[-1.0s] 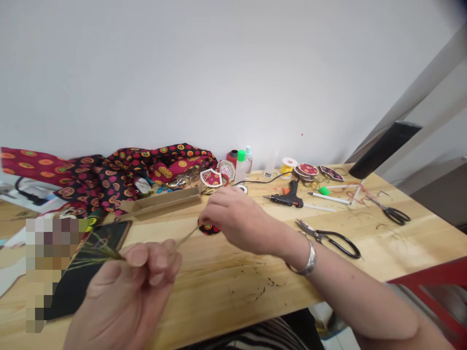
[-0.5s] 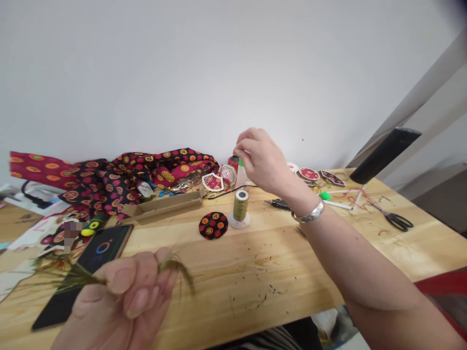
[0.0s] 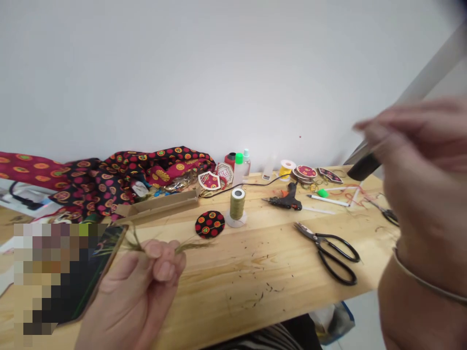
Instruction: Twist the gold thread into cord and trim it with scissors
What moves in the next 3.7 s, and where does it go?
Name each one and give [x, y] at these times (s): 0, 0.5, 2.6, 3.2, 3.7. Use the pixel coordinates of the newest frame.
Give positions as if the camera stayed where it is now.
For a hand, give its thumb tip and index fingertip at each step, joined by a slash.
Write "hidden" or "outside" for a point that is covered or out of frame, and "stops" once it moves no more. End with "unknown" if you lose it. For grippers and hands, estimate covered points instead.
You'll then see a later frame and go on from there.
bundle of gold thread: [157, 251] [212, 251] [251, 268] [254, 265] [236, 274]
left hand: [168, 246]/[152, 269] [216, 241]/[218, 238] unknown
right hand: [360, 156]/[342, 144] [253, 229]/[237, 225] [264, 261]/[264, 273] [263, 265]/[259, 279] [313, 241]/[308, 234]

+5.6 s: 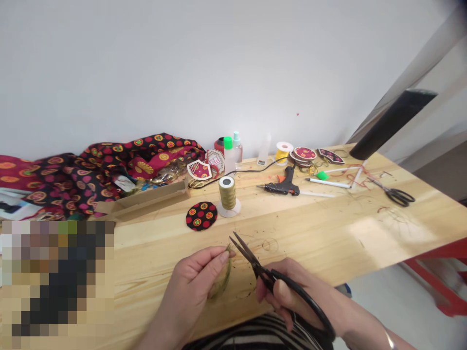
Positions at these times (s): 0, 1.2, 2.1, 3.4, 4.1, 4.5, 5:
bundle of gold thread: [225, 272] [227, 271] hidden [208, 268] [201, 290] [212, 278] [215, 261]
large black scissors: hidden [278, 271] [319, 217] [327, 222] stops

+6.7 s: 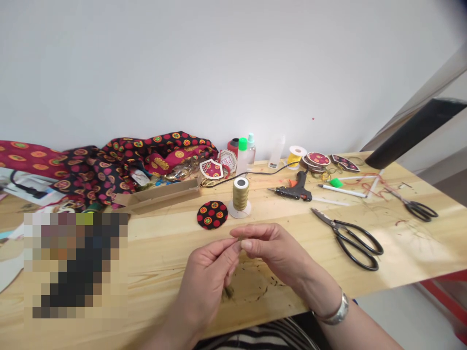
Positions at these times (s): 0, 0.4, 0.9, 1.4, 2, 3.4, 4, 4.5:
bundle of gold thread: [232, 264] [233, 264] [233, 256] [224, 255] [221, 251] [226, 257] stops
left hand: [242, 242]/[249, 243] [239, 243]/[247, 245] [240, 244]/[244, 251] [232, 239]/[237, 239] [224, 232]/[228, 230] [224, 241]/[231, 234] stops
right hand: [241, 247]/[234, 235] [239, 237]/[246, 244] [233, 230]/[242, 240] [238, 216]/[230, 219] [224, 236]/[214, 255] [226, 231]/[223, 236] [232, 226]/[226, 232] [233, 229]/[228, 232]

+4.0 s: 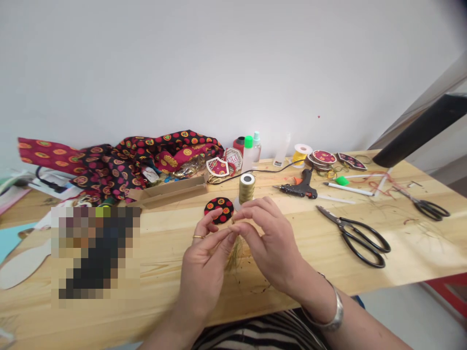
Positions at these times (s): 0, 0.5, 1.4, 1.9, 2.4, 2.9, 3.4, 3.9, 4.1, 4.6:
bundle of gold thread: [233, 249] [233, 246] [233, 246] [233, 246] [234, 247] [233, 248] [235, 245] [234, 242] [233, 236] [226, 227]
left hand: [235, 233]/[239, 225] [234, 233]/[239, 225] [236, 234]/[242, 229] [237, 233]/[242, 225] [238, 236]/[244, 229] [234, 234]/[241, 231] [234, 233]/[240, 228] [231, 232]/[235, 231] [228, 228]/[228, 226] [201, 217]/[198, 216]
right hand: [240, 218]/[235, 223] [241, 222]/[236, 224] [243, 218]/[243, 226] [240, 223]/[239, 232] [241, 220]/[243, 230] [250, 213]/[246, 215] [242, 227]/[229, 217] [233, 237]/[224, 242] [238, 237]/[231, 248] [257, 231]/[255, 242]

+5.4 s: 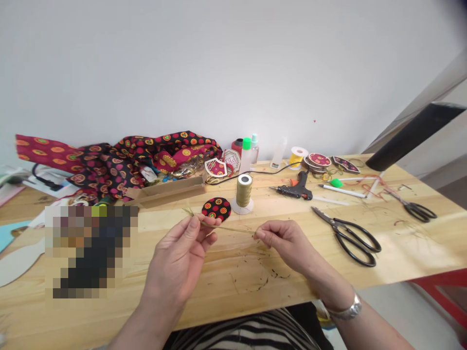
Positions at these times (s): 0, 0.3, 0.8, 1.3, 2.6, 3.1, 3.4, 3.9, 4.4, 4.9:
bundle of gold thread: [228, 229] [228, 230] [231, 235] [232, 234] [239, 244] [236, 241] [231, 238] [230, 244] [236, 246] [231, 244]
left hand: [203, 216]/[205, 218] [209, 219]/[212, 221] [220, 224]/[224, 225] [218, 222]/[220, 224] [225, 256]/[242, 240] [212, 250]/[232, 241] [201, 249]/[221, 241] [208, 252]/[220, 245] [224, 236]/[238, 217] [231, 251]/[249, 243]
right hand: [257, 232]/[256, 243] [261, 232]/[249, 224] [236, 239]/[222, 228] [242, 236]/[242, 248] [243, 246]/[242, 262] [253, 236]/[251, 247] [260, 229]/[259, 240] [258, 228]/[257, 240] [248, 237]/[243, 250] [246, 239]/[241, 250]

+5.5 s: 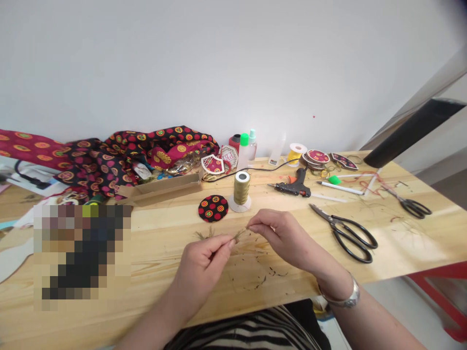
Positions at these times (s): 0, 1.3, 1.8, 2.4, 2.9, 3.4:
bundle of gold thread: [225, 244] [216, 223] [224, 230] [227, 235] [226, 235] [197, 245]
large black scissors: [337, 225] [268, 275] [258, 259] [263, 256] [264, 253] [270, 277]
left hand: [232, 244]/[239, 249] [219, 224]/[222, 224] [226, 236]/[230, 229] [230, 238]/[233, 231] [230, 238]/[233, 233] [199, 221]/[202, 218]
right hand: [253, 225]/[247, 228] [309, 291]/[255, 319] [267, 265]/[248, 283] [269, 262]/[252, 273] [267, 265]/[257, 273] [270, 316]/[289, 295]

